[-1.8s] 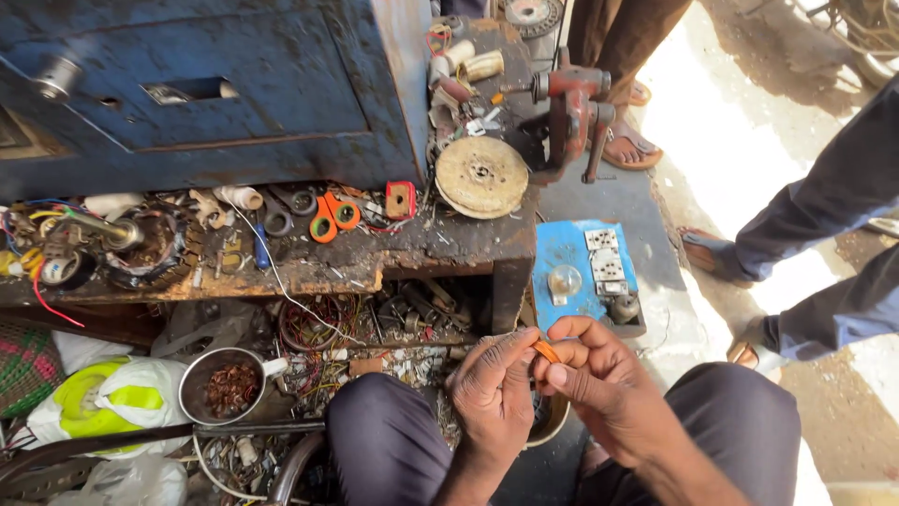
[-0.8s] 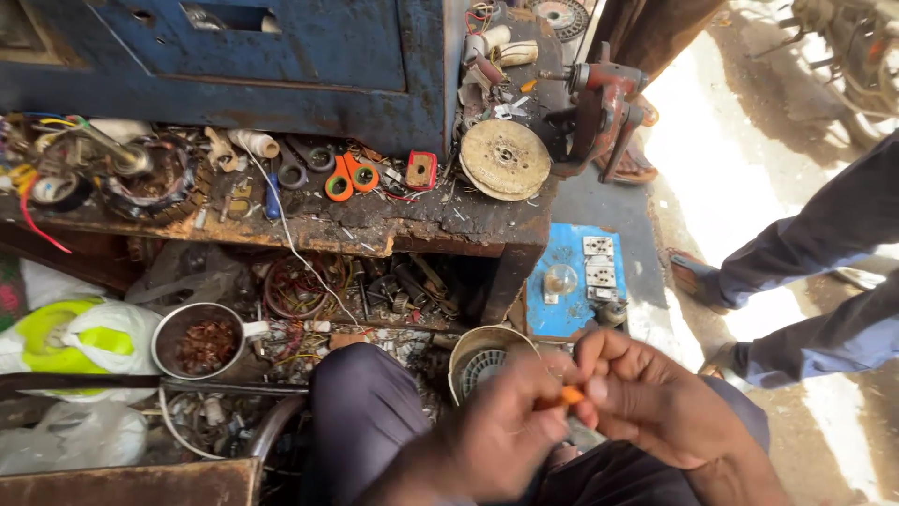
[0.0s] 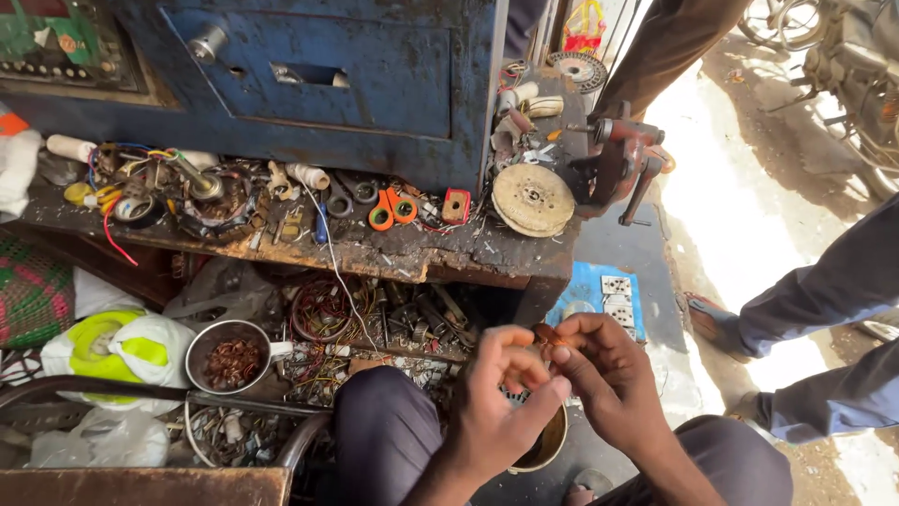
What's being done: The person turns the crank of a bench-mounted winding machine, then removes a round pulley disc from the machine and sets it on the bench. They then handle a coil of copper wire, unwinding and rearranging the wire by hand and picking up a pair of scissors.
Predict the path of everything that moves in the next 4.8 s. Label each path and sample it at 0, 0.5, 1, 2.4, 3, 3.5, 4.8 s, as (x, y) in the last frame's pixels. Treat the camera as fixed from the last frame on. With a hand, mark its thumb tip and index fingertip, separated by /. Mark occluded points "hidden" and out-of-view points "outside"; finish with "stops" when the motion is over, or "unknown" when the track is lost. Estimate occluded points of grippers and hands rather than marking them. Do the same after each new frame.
copper wire coil: (548, 340) (560, 367) (563, 367) (487, 355) (512, 361) (572, 376) (591, 359)
left hand: (558, 385)/(532, 339) (504, 347)/(515, 298) (544, 365)/(558, 352) (482, 333)/(490, 323) (505, 340)/(524, 331) (570, 373)/(571, 340) (552, 368)/(544, 319)
right hand: (563, 354)/(561, 338) (590, 361)/(578, 349) (579, 378)/(567, 356) (679, 351)/(677, 350) (761, 347)/(777, 339) (596, 390)/(568, 376) (632, 356)/(622, 387)

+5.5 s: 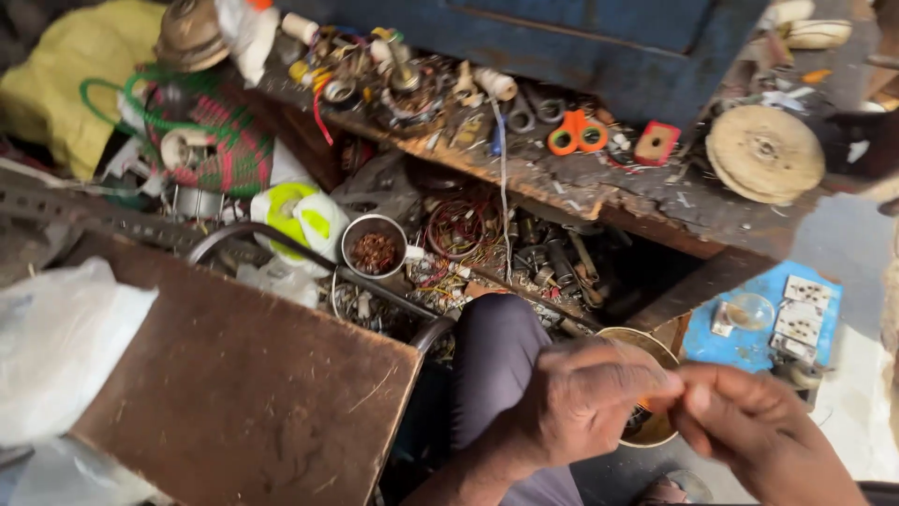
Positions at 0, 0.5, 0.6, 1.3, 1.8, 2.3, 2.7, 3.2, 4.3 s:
copper wire coil: (649, 403) (528, 335) (540, 331) (597, 386) (665, 396) (576, 365) (606, 362) (846, 287) (879, 257)
white string from a spool: (503, 197) (551, 171) (555, 186) (582, 238) (634, 199) (608, 205) (632, 214) (752, 171) (739, 156)
left hand: (641, 382)/(671, 379) (511, 318)/(518, 315) (528, 312)/(534, 309) (587, 357)/(601, 358) (658, 368)/(672, 370) (564, 350)/(573, 339) (588, 342)/(599, 333) (834, 254)/(863, 247) (882, 242)/outside
right hand: (697, 400)/(673, 409) (541, 226)/(533, 240) (572, 249)/(560, 265) (615, 342)/(582, 328) (711, 344)/(668, 295) (585, 337)/(561, 301) (627, 356)/(628, 353) outside/(879, 254) outside/(871, 251)

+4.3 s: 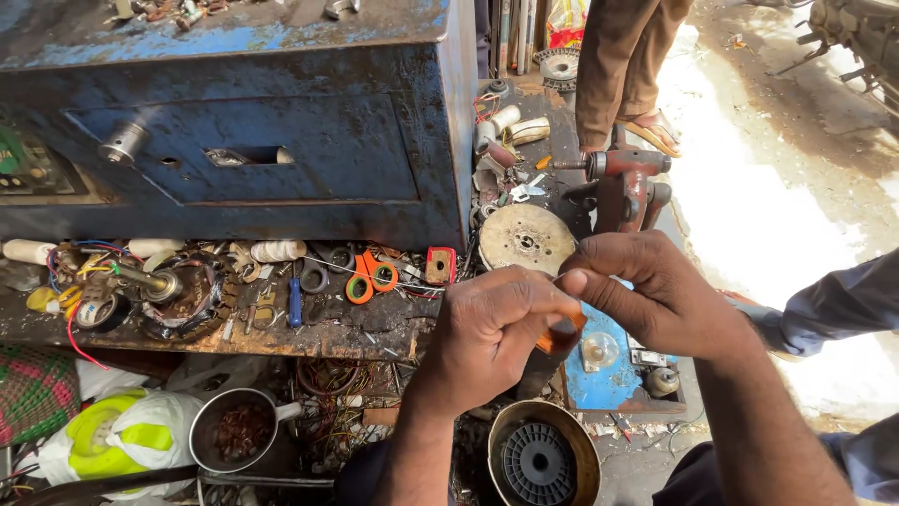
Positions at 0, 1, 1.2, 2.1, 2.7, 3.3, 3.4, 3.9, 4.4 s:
copper wire coil: (562, 326) (542, 345) (557, 327) (555, 286) (526, 332) (546, 258) (550, 254) (542, 280) (534, 308)
left hand: (559, 310)/(570, 307) (546, 316)/(559, 314) (557, 308)/(575, 299) (565, 313)/(552, 298) (516, 285)/(525, 273) (565, 285)/(557, 269) (555, 288)/(551, 271) (542, 287)/(540, 278) (537, 281)/(536, 272)
right hand: (579, 280)/(574, 296) (593, 278)/(581, 277) (576, 306)/(564, 302) (577, 288)/(559, 295) (547, 333)/(536, 321) (581, 264)/(557, 260) (586, 261)/(560, 254) (544, 302)/(536, 291) (561, 272)/(555, 283)

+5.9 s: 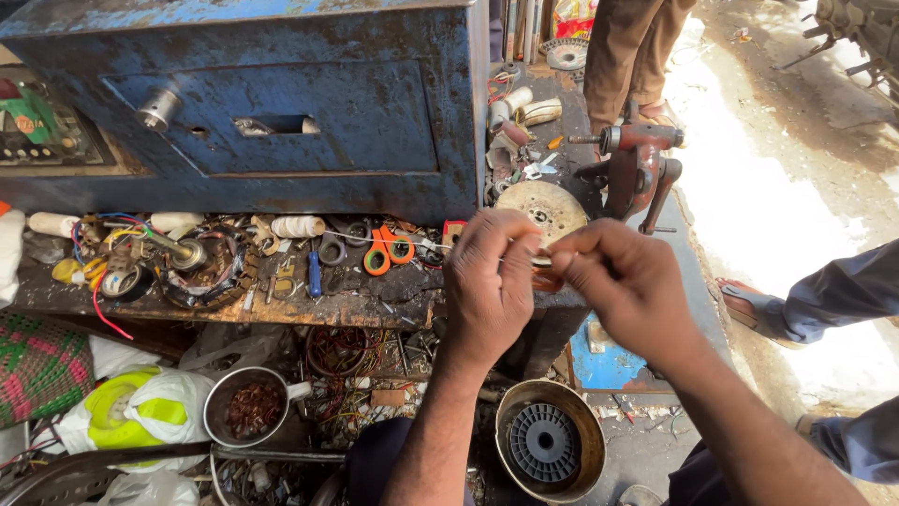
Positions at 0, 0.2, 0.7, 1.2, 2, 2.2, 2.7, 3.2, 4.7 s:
copper wire coil: (545, 271) (542, 250) (572, 289) (553, 269) (554, 264) (528, 259) (550, 265) (558, 265) hidden
white string from a spool: (426, 245) (425, 245) (425, 264) (421, 256) (427, 256) (426, 260) (425, 257) (426, 255) (415, 265)
left hand: (529, 233)/(529, 231) (524, 235)/(528, 239) (562, 256)/(552, 259) (532, 242)/(529, 244) (546, 240)/(526, 209) (543, 243)/(525, 220) (545, 240)/(517, 212) (551, 240)/(524, 212) (549, 272)/(547, 266)
right hand: (564, 259)/(558, 259) (571, 267)/(568, 260) (574, 243)/(563, 247) (562, 246)/(560, 254) (571, 240)/(562, 245) (562, 242)/(562, 248) (568, 244)/(561, 247) (573, 241)/(566, 244) (584, 231)/(578, 259)

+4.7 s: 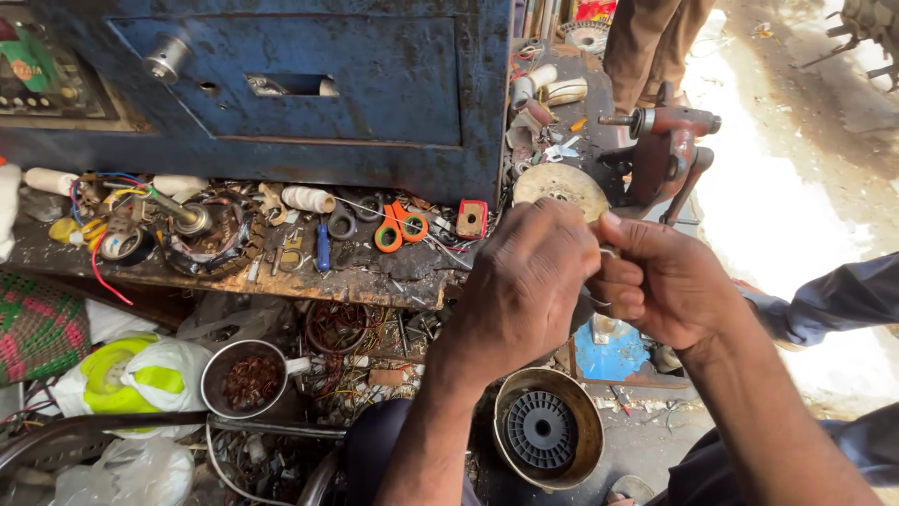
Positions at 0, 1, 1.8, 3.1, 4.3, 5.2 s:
copper wire coil: hidden (578, 241) (588, 277) hidden (589, 212) (593, 247)
orange-handled scissors: (398, 225) (398, 225) (398, 225) hidden (621, 311) (621, 292)
white string from a spool: (440, 246) (453, 230) (451, 238) (347, 197) (441, 221) (423, 220)
left hand: (589, 260)/(588, 254) (586, 247)/(581, 230) (565, 271)/(580, 239) (568, 244)/(563, 244) (565, 219)/(581, 215) (589, 237)/(592, 226)
right hand: (616, 221)/(607, 250) (597, 237)/(583, 252) (585, 222)/(590, 214) (394, 226)/(399, 224) (658, 359)/(574, 309) (632, 342)/(580, 279)

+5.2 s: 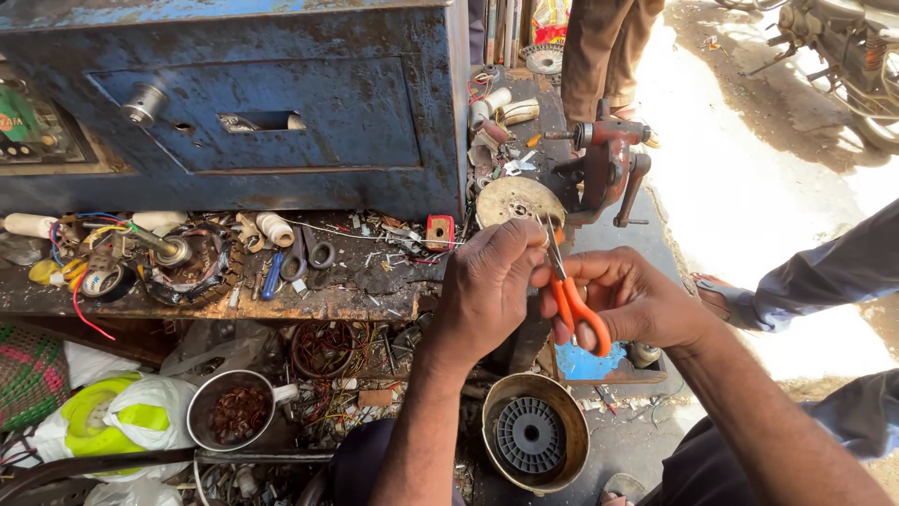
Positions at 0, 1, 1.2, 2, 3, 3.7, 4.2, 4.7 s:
copper wire coil: (542, 253) (440, 236) (479, 231) (545, 263) (546, 249) (530, 274) (516, 291) (503, 266)
orange-handled scissors: (567, 292) (495, 222) (506, 204) stops
white string from a spool: (386, 239) (357, 232) stops
left hand: (538, 244)/(539, 234) (411, 237)/(399, 204) (445, 227)/(430, 201) (500, 248)/(512, 236) (530, 250)/(539, 212) (515, 258)/(533, 237) (515, 274)/(535, 259) (486, 237)/(501, 218)
right hand: (588, 339)/(540, 283) (524, 229)/(518, 227) (503, 205)/(484, 193) (575, 265)/(551, 255) (574, 248)/(548, 246) (541, 324)/(526, 295) (580, 254)/(572, 231) (590, 291)/(574, 290)

